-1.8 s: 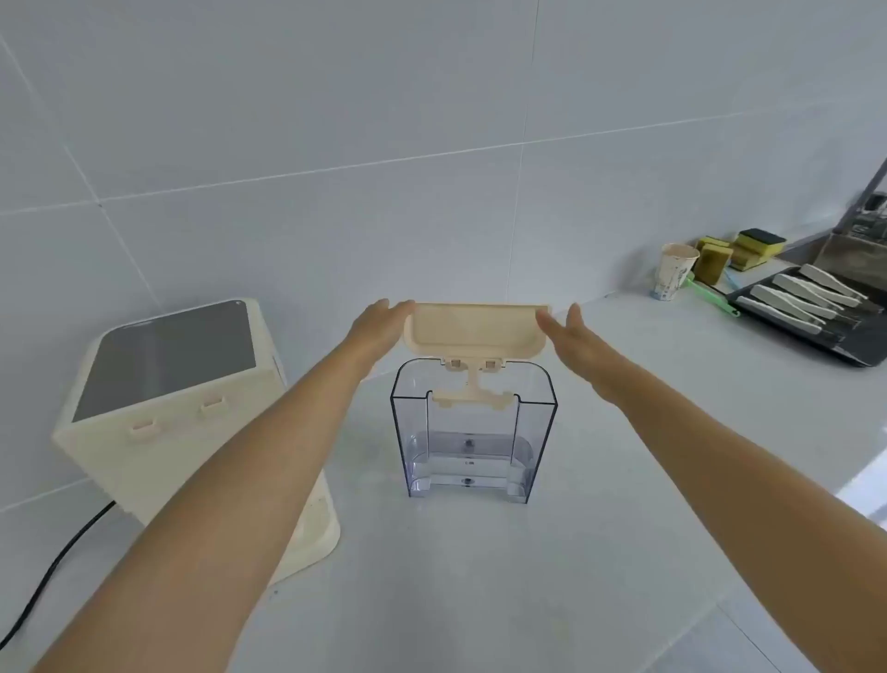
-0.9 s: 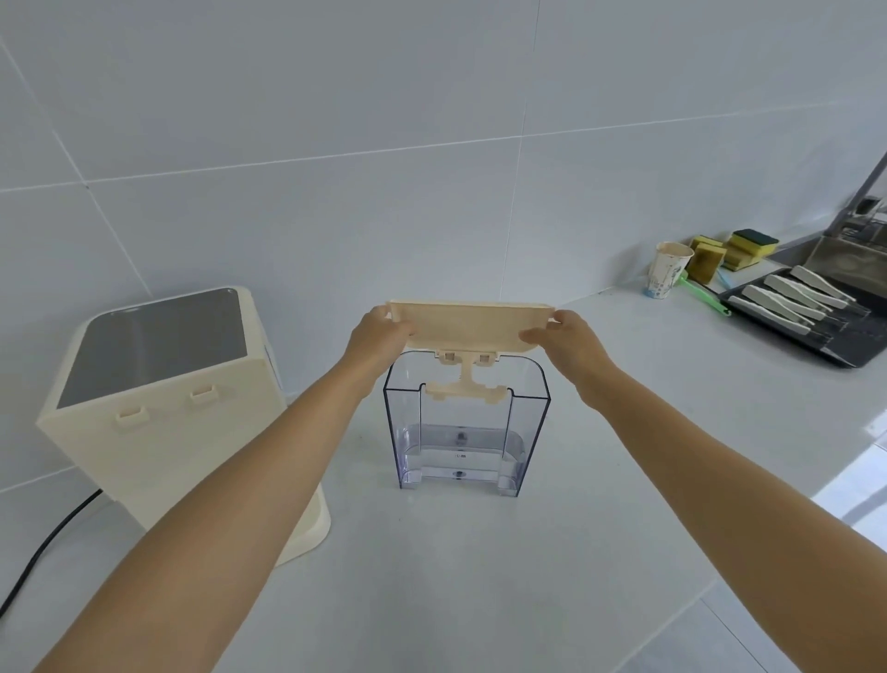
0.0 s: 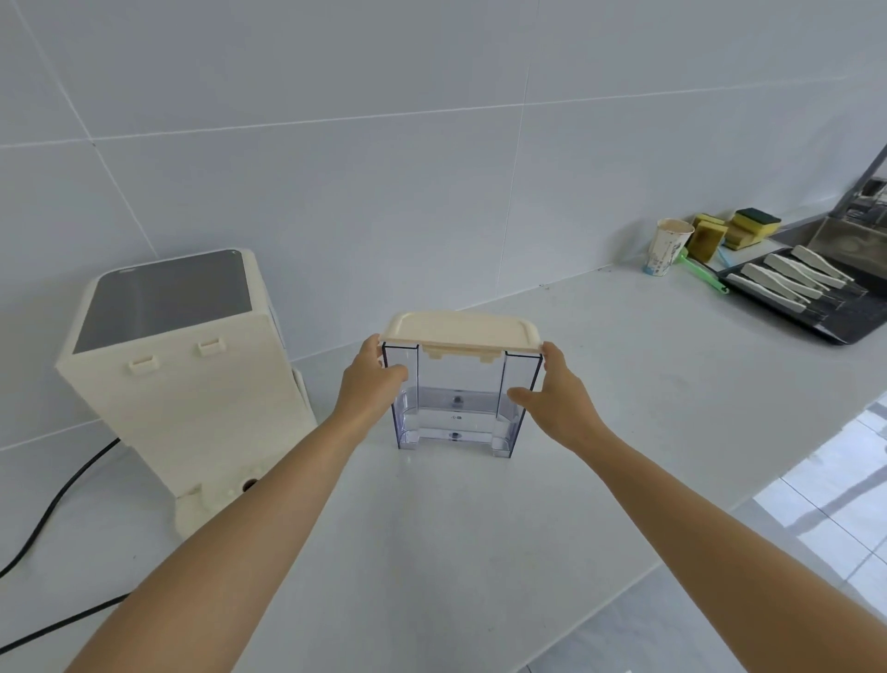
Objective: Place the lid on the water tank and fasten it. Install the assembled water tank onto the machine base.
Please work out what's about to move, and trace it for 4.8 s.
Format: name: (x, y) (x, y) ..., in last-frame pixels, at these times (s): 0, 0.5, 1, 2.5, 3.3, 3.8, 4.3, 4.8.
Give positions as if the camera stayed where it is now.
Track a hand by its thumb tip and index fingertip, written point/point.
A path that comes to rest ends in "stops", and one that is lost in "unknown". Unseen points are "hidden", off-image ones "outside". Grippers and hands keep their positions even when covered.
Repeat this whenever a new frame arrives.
cream tank lid: (462, 332) (461, 334) (457, 333) (398, 372) (412, 387) (403, 386) (400, 385) (290, 351)
clear plastic water tank: (459, 395) (459, 398) (461, 398) (391, 457) (408, 458) (408, 460) (409, 460) (320, 442)
left hand: (398, 370)/(393, 339) (405, 381)/(385, 338) (429, 387)/(395, 327) (444, 368)/(400, 310) (413, 430)/(447, 356) (350, 431)/(299, 336) (369, 466)/(338, 409) (255, 448)/(221, 419)
right hand: (513, 386)/(533, 343) (513, 397)/(529, 350) (510, 319)/(531, 300) (392, 444)/(394, 409) (457, 435)/(448, 356) (450, 453)/(439, 374) (446, 454)/(435, 387) (356, 427)/(368, 369)

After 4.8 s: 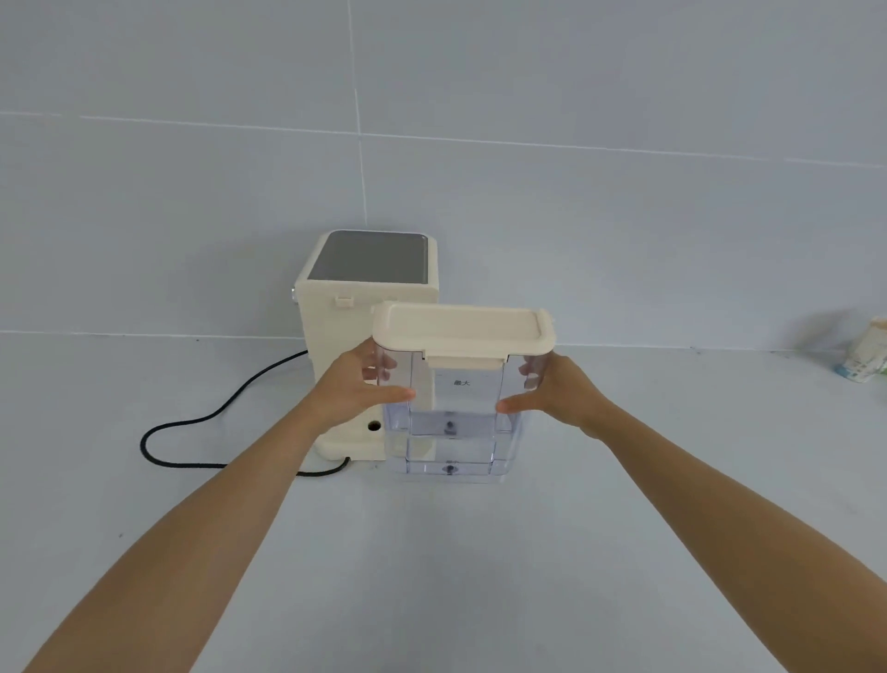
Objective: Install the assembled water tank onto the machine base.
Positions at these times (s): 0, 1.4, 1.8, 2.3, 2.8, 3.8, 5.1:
cream tank lid: (463, 329) (369, 250) (372, 260) (378, 279) (380, 294) (380, 297) (381, 310)
clear plastic water tank: (455, 413) (369, 330) (371, 338) (374, 355) (376, 365) (379, 367) (378, 378)
left hand: (415, 393)/(399, 362) (322, 310)/(324, 273) (327, 321)/(327, 275) (329, 341)/(333, 297) (332, 353)/(334, 307) (337, 358)/(339, 326) (337, 366)/(332, 329)
right hand: (494, 410)/(516, 367) (395, 318)/(430, 295) (396, 328)/(428, 305) (400, 344)/(430, 312) (402, 356)/(433, 320) (404, 361)/(430, 331) (403, 374)/(429, 341)

